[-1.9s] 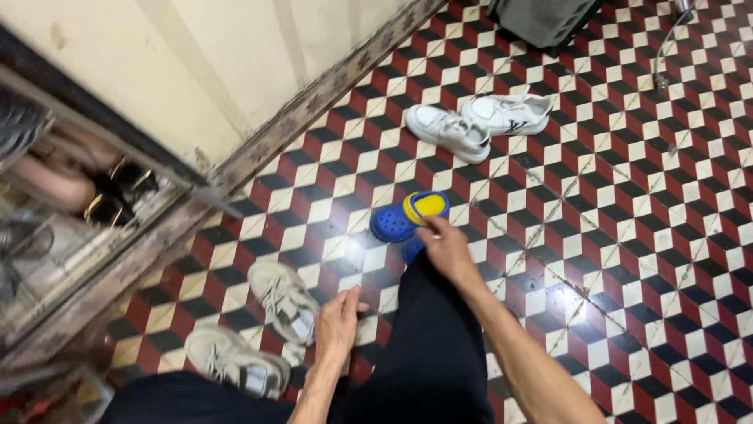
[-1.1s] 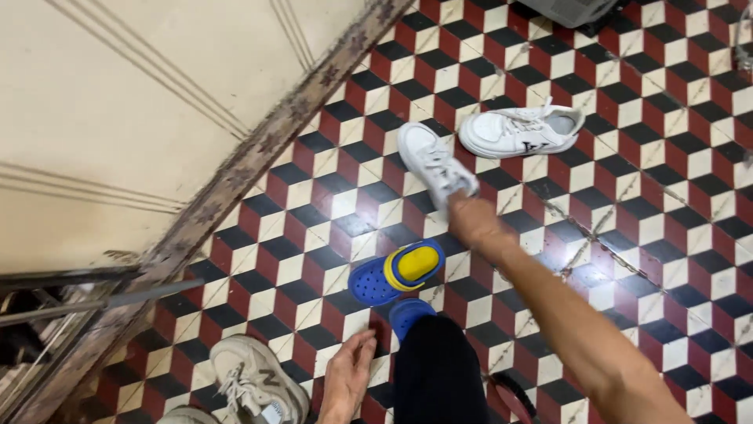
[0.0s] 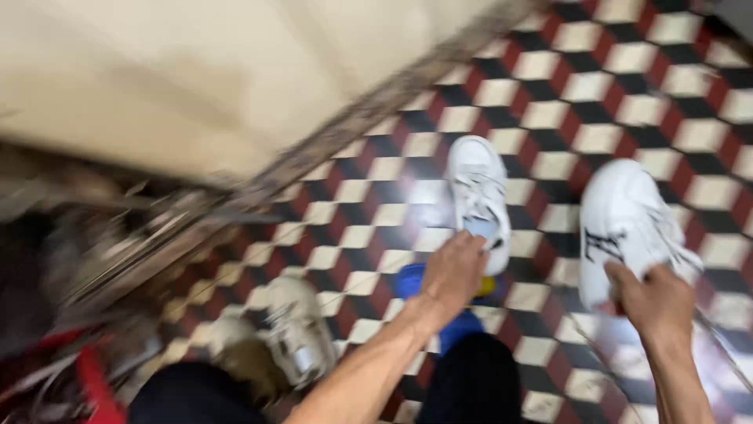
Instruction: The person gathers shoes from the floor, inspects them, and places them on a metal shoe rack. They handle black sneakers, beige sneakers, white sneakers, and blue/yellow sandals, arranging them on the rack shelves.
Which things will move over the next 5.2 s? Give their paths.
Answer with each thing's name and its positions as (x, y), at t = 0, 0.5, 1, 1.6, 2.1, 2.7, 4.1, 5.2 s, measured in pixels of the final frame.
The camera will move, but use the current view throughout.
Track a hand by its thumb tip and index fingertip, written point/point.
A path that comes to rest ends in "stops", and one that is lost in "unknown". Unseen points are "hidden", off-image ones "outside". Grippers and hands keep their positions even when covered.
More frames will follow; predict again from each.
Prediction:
white sneaker: (479, 200) (204, 380) (113, 423) outside (152, 395) (149, 402) stops
white sneaker with black logo: (631, 233) (265, 338) (103, 407) outside (137, 406) (137, 416) stops
beige sneaker with brown logo: (245, 353) (245, 353) (245, 353) (245, 353) (245, 353) (245, 353) (250, 377) (268, 370)
left hand: (486, 254)/(482, 253) (252, 413)/(248, 412) outside outside outside/(167, 423) (230, 415)/(236, 404) (231, 399)/(209, 402) outside/(208, 402)
right hand: (611, 265)/(634, 296) (273, 363)/(285, 382) outside/(136, 415) outside (161, 416)/(177, 406) outside/(242, 420) (273, 417)/(279, 400) (312, 414)/(307, 393)

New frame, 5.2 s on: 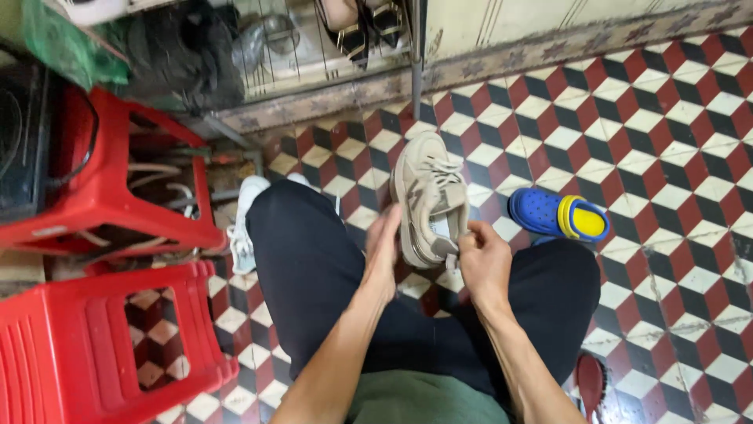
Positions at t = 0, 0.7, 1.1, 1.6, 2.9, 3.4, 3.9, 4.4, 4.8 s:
beige sneaker with brown logo: (428, 200) (407, 167) (411, 187) (415, 177) (411, 173) (400, 171) (380, 144) (437, 147) (455, 117)
left hand: (401, 188)/(395, 193) (376, 175)/(397, 191) (374, 193)/(418, 226) (377, 191)/(413, 217) (383, 202)/(381, 184) (374, 191)/(374, 182) (378, 184)/(345, 156) (420, 206)/(388, 148) (431, 185)/(400, 117)
right hand: (472, 239)/(465, 225) (442, 165)/(446, 161) (430, 138)/(440, 138) (428, 177)/(447, 202) (412, 217)/(409, 196) (412, 211)/(404, 184) (569, 145)/(553, 138) (578, 160)/(539, 153) (597, 139)/(553, 126)

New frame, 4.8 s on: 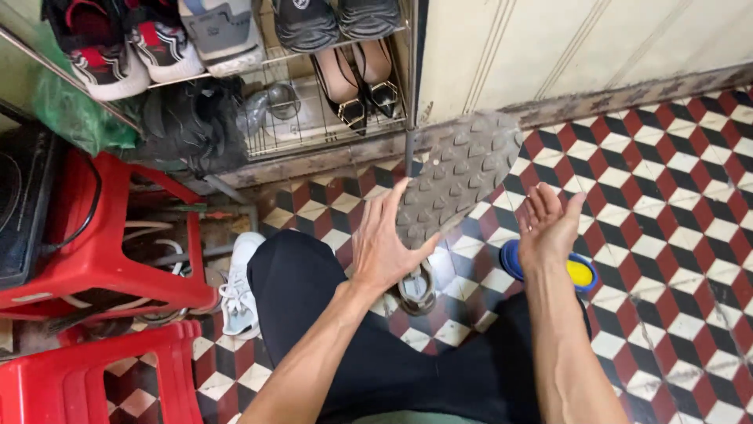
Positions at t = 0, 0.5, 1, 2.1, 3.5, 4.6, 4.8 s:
beige sneaker with brown logo: (459, 179) (486, 182) (493, 185) (322, 196) (250, 111) stops
beige sneaker: (415, 286) (415, 286) (415, 286) (415, 286) (415, 286) (430, 212) (445, 208)
left hand: (438, 242)/(406, 179) (453, 248)/(432, 179) (453, 252)/(444, 184) (306, 218)/(323, 205) (307, 203)/(298, 191) (387, 228)/(404, 231) (401, 238)/(422, 236)
right hand: (586, 197)/(543, 182) (562, 172)/(510, 155) (555, 166)/(512, 147) (355, 218)/(371, 188) (328, 149)/(333, 130) (452, 224)/(447, 221) (465, 227)/(463, 215)

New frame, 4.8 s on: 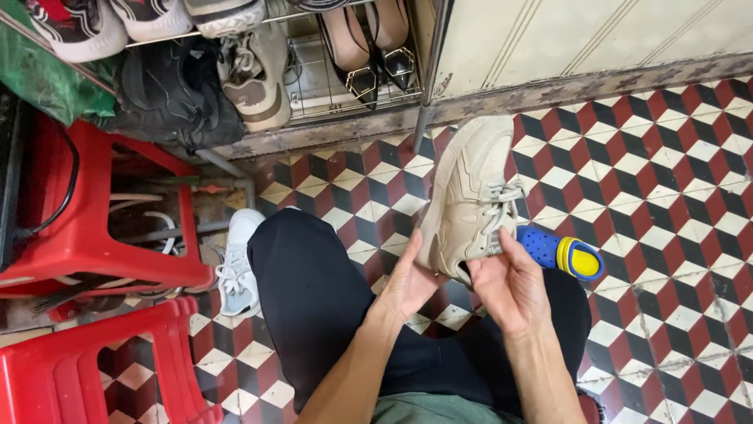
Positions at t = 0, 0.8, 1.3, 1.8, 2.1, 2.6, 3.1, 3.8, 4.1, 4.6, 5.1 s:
beige sneaker: (469, 197) (458, 193) (423, 172) (425, 163) (457, 159) (493, 175) (478, 168) (427, 192) (412, 183) (393, 183) (385, 190)
left hand: (422, 228)/(441, 225) (395, 210)/(414, 207) (363, 194)/(386, 191) (412, 206)/(382, 183) (448, 224)/(399, 167) (470, 254)/(427, 172) (457, 247)/(410, 170) (388, 222)/(403, 218) (363, 215)/(402, 211) (358, 223)/(407, 227) (348, 223)/(399, 230)
right hand: (499, 224)/(496, 209) (460, 230)/(455, 224) (480, 229)/(475, 221) (577, 210)/(556, 194) (663, 193)/(604, 201) (597, 202)/(542, 194) (593, 202)/(540, 194) (521, 188)/(502, 170) (458, 230)/(456, 190) (412, 227)/(427, 179) (374, 190)/(392, 149)

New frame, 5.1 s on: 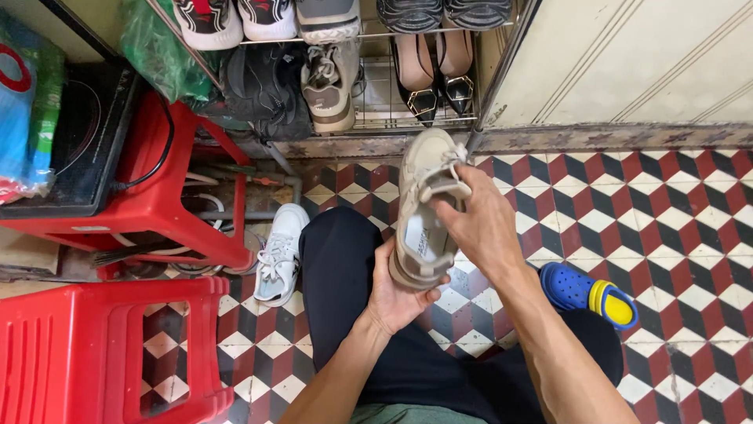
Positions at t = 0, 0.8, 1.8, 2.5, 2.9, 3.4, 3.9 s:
beige sneaker: (428, 208) (434, 207) (409, 207) (372, 113) (370, 79) (373, 79) (387, 82)
left hand: (392, 232)/(437, 247) (386, 215)/(434, 219) (386, 229)/(417, 228) (344, 130)/(376, 159) (343, 85)/(366, 109) (354, 97)/(379, 114) (365, 122)/(394, 139)
right hand: (424, 204)/(445, 170) (455, 255)/(454, 239) (429, 240)/(417, 222) (362, 171)/(394, 142) (379, 91)/(393, 85) (370, 78)/(392, 61) (379, 109)/(392, 89)

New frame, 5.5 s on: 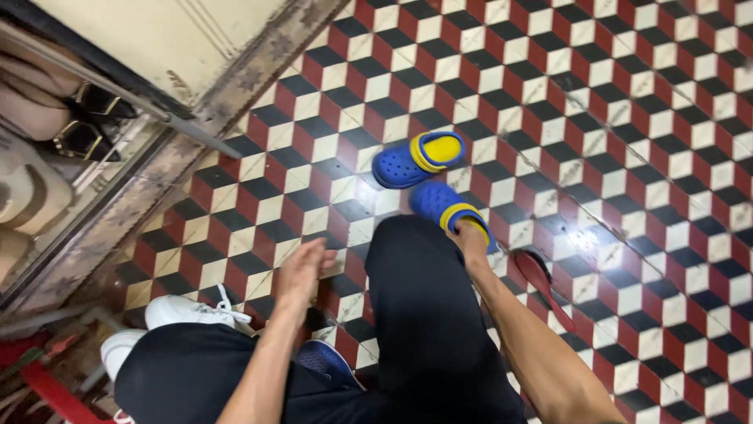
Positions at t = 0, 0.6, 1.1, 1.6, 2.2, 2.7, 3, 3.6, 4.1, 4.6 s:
blue and yellow clog: (419, 159) (416, 165) (397, 139) (368, 97) (220, 190) (143, 226) (2, 293) outside outside outside
blue and yellow clog: (453, 214) (410, 211) (380, 181) (330, 133) (186, 249) (51, 335) outside outside outside outside
left hand: (320, 249)/(325, 239) (310, 280)/(314, 271) (285, 288)/(289, 279) (215, 283)/(252, 275) (149, 314)/(172, 292) outside/(41, 393) outside outside outside outside
right hand: (441, 233)/(449, 231) (431, 192)/(435, 167) unknown

